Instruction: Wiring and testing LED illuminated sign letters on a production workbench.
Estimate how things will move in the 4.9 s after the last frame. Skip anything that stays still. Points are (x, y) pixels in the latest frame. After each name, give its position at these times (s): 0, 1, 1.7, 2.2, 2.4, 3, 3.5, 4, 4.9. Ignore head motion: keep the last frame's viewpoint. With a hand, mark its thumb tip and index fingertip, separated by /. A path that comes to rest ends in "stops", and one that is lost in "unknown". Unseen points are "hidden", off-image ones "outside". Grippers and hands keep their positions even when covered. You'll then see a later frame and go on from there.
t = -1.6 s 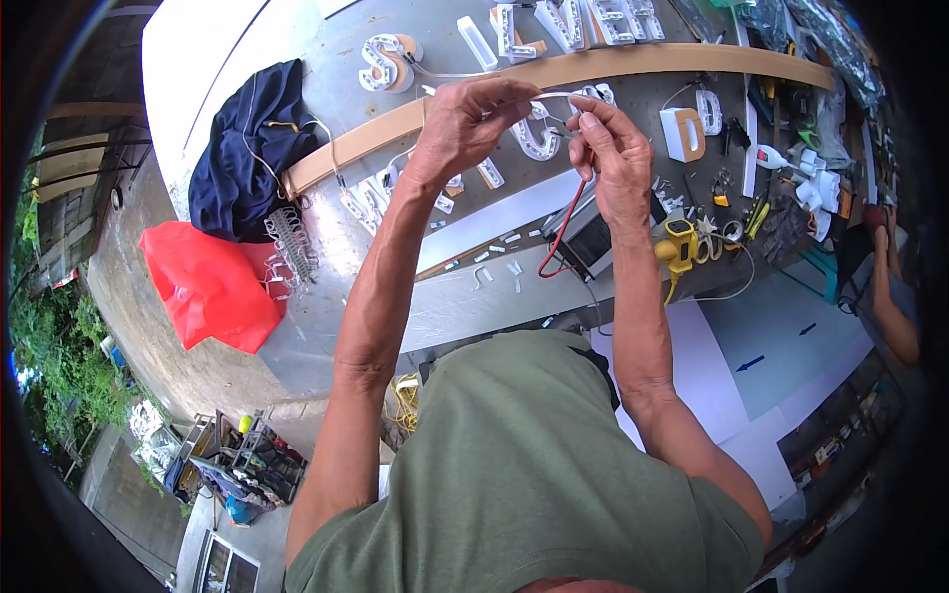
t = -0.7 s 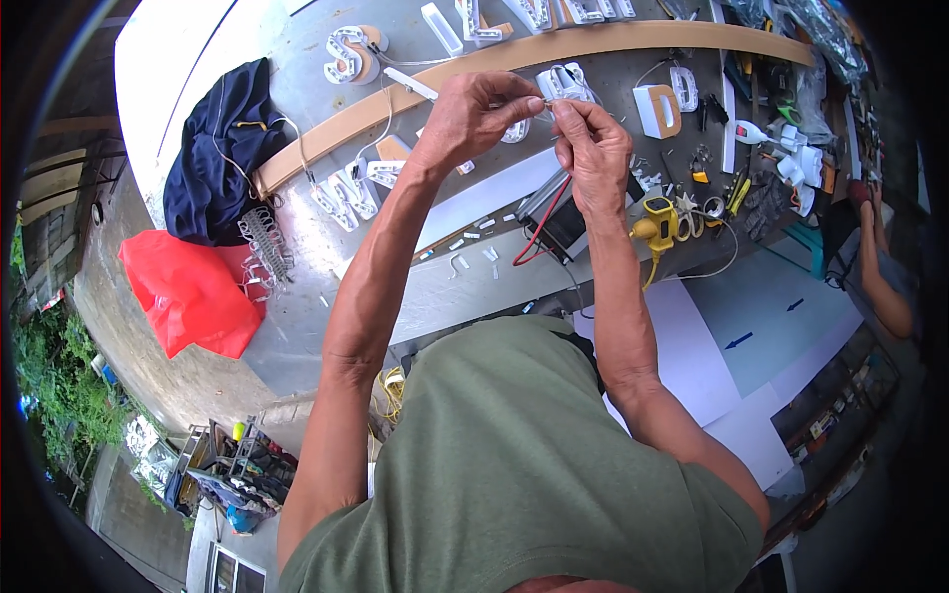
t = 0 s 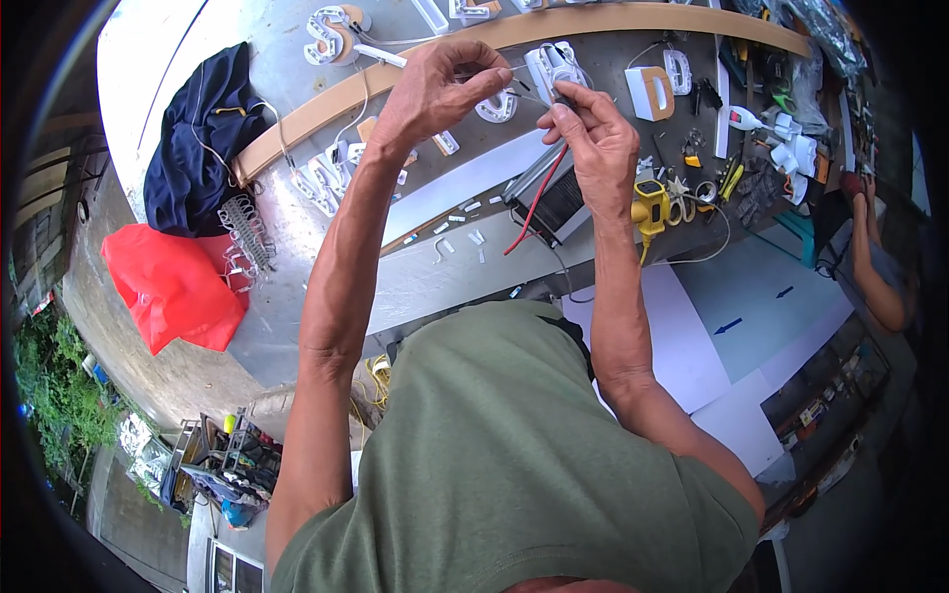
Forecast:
black connector with red lead: (560, 104) (548, 120) (550, 112) (550, 112) (550, 110) (544, 115) (542, 120) (542, 119) (555, 121)
left hand: (507, 76)/(499, 75) (505, 79)/(494, 77) (506, 87)/(497, 85) (508, 88)/(499, 86) (510, 91)/(499, 88) (507, 101)/(504, 93) (508, 109)/(506, 101) (510, 112)/(505, 100) (517, 101)/(512, 94)
right hand: (558, 107)/(558, 83) (548, 126)/(543, 108) (552, 119)/(549, 98) (551, 121)/(549, 99) (551, 121)/(549, 100) (544, 126)/(546, 92) (541, 130)/(537, 106) (544, 127)/(535, 109) (559, 130)/(561, 92)

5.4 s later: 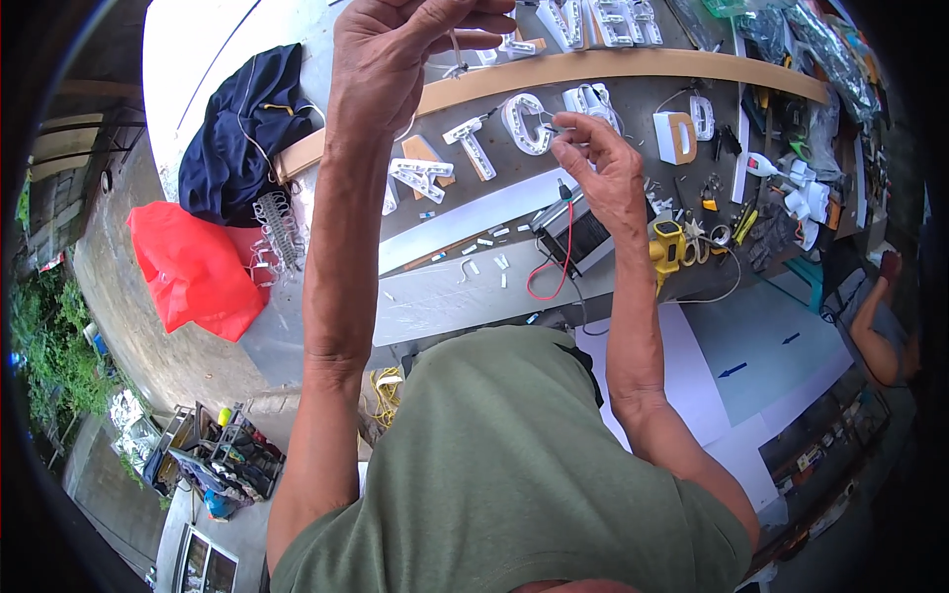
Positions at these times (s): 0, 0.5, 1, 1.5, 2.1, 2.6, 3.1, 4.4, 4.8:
white LED letter I with wire: (458, 63) (488, 46) (475, 28) (470, 27) (429, 25) (439, 46) stops
white LED letter L with wire: (512, 49) (512, 49) (512, 49) (512, 49) (512, 49) (508, 21) (495, 24) (498, 69) (505, 68)
white letter I cover: (486, 55) (486, 55) (469, 31) (467, 31) (426, 28) (436, 48) stops
tan letter L cover: (532, 46) (532, 46) (532, 46) (532, 46) (532, 46) (499, 18) (489, 25) (494, 40) (494, 40)
left hand: outside outside outside (414, 42)/(368, 9) (422, 56)/(382, 19) (412, 66)/(364, 24) (431, 40)/(417, 17) (453, 18)/(466, 19) (492, 72)/(488, 67)
right hand: (554, 149)/(560, 121) (473, 73)/(482, 64) (482, 51)/(494, 44) (484, 54)/(492, 46) (431, 49)/(441, 37) (497, 39)/(527, 33) (497, 46)/(514, 42) (524, 76)/(513, 60) (487, 88)/(488, 56)

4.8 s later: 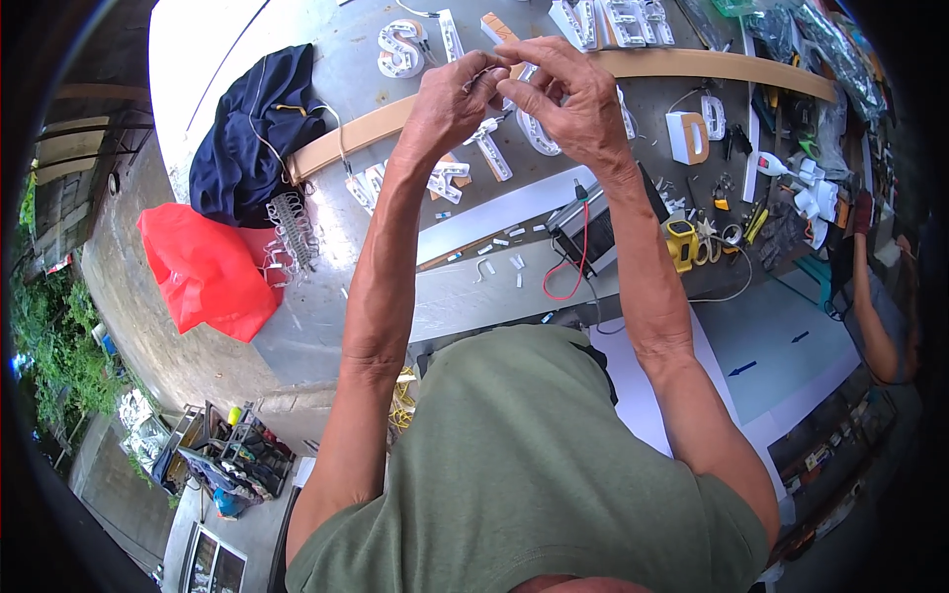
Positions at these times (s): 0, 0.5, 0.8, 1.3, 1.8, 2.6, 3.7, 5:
white LED letter L with wire: (521, 70) (538, 74) (534, 93) (544, 88) (546, 88) (538, 91) (543, 101) (540, 106)
black connector with red lead: (581, 193) (581, 193) (581, 193) (581, 193) (581, 193) (581, 193) hidden (581, 152)
left hand: (507, 73)/(502, 68) (521, 107)/(509, 85) (513, 105)/(510, 86) (530, 124)/(531, 98) (529, 116)/(532, 111) (537, 125)/(535, 121) (534, 128)/(536, 129) (538, 137)/(537, 131)
right hand: (503, 90)/(504, 57) (528, 101)/(529, 84) (517, 149)/(516, 126) (546, 118)/(545, 124) (553, 118)/(541, 128) (570, 111)/(565, 120) (558, 131)/(556, 122) (578, 162)/(580, 140)

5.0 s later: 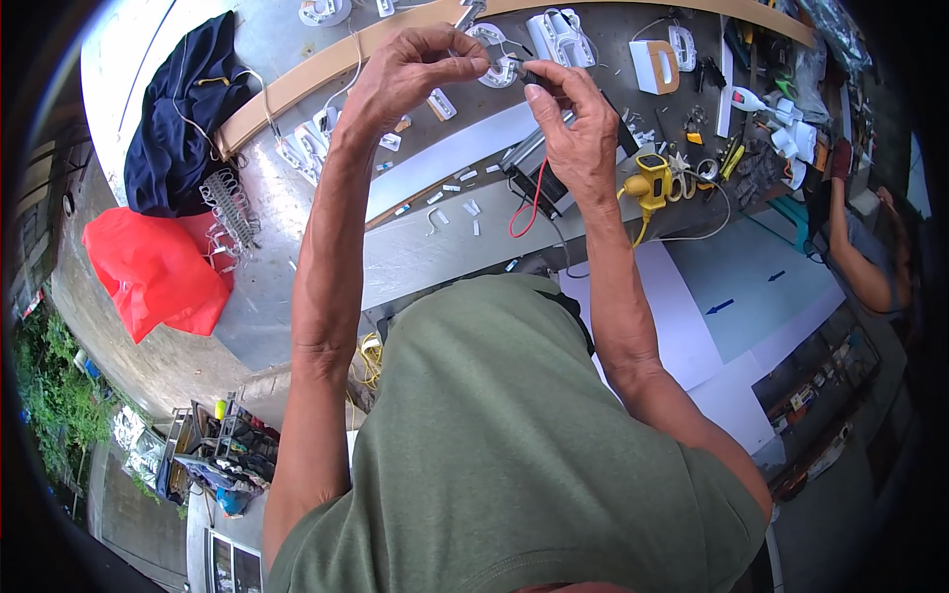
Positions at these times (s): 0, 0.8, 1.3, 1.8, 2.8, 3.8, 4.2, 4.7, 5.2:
white LED letter L with wire: (470, 13) (471, 11) (469, 12) (467, 14) (466, 15) (464, 10) (464, 3) outside outside
black connector with red lead: (532, 79) (533, 82) (532, 85) (525, 88) (515, 87) (532, 124) stops
left hand: (481, 66)/(480, 60) (487, 75)/(486, 69) (492, 79)/(489, 74) (500, 90)/(491, 74) (499, 88)/(492, 76) (472, 74)/(469, 64) (463, 46)/(464, 38) outside (431, 7)/outside
right hand: (530, 89)/(531, 66) (532, 97)/(531, 71) (533, 98)/(531, 74) (528, 101)/(523, 57) (522, 101)/(511, 74) (542, 53)/(550, 28) outside outside outside

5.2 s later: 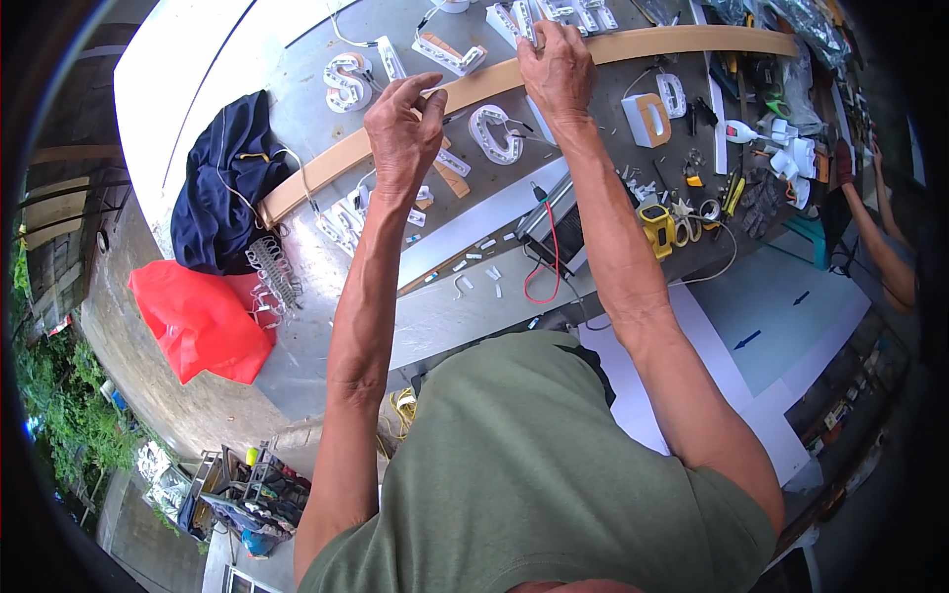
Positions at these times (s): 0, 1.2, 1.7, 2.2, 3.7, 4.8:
white LED letter V with wire: (515, 24) (539, 29) (495, 136) (475, 258) (466, 285) (461, 273)
black connector with red lead: (540, 193) (540, 193) (540, 193) (540, 193) (540, 193) (526, 251)
left hand: (441, 94)/(439, 76) (481, 5)/(517, 26) (366, 65)/(396, 56) (441, 213)/(474, 203) (464, 263)/(468, 259) (482, 269)/(477, 259)
right hand: (520, 41)/(534, 29) (553, 59)/(570, 41) (520, 159)/(528, 130) (503, 256)/(498, 240) (487, 262)/(481, 257) (536, 258)/(533, 242)

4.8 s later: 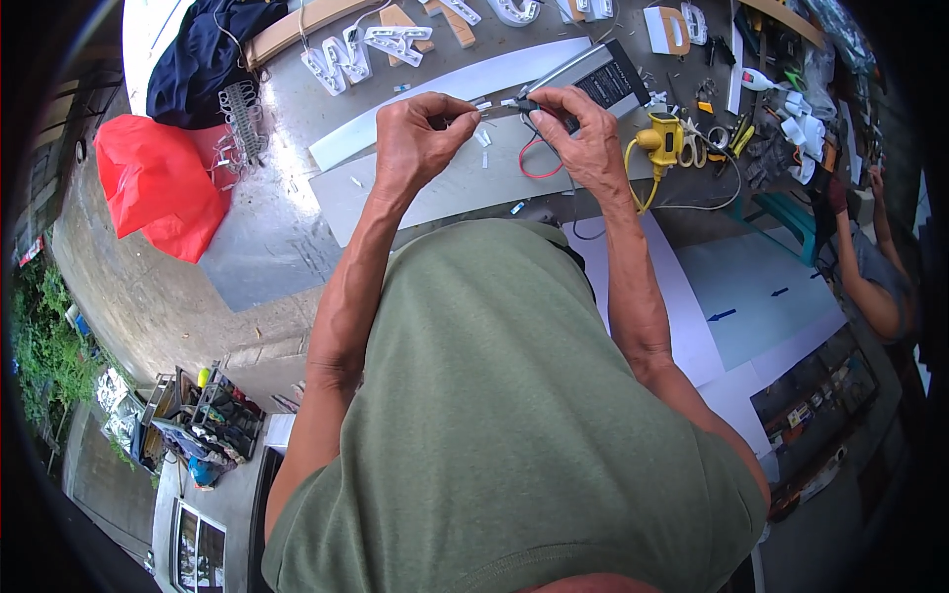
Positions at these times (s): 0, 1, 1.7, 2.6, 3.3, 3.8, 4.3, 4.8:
white LED letter V with wire: (449, 119) hidden hidden (450, 131) (447, 133) (443, 134) (428, 25) outside
black connector with red lead: (526, 105) (517, 116) (520, 124) (542, 139) (536, 127) (531, 134) (535, 100) (586, 93)
left hand: (474, 116)/(470, 109) (488, 121)/(482, 114) (499, 123)/(489, 127) (445, 137)/(438, 129) (398, 563)/(436, 562) (439, 158)/(435, 151) (409, 28)/(409, 12) outside
right hand: (537, 115)/(535, 99) (527, 126)/(522, 101) (518, 136)/(518, 119) (537, 143)/(541, 139) (538, 136)/(543, 135) (529, 147)/(532, 139) (541, 101)/(540, 88) outside

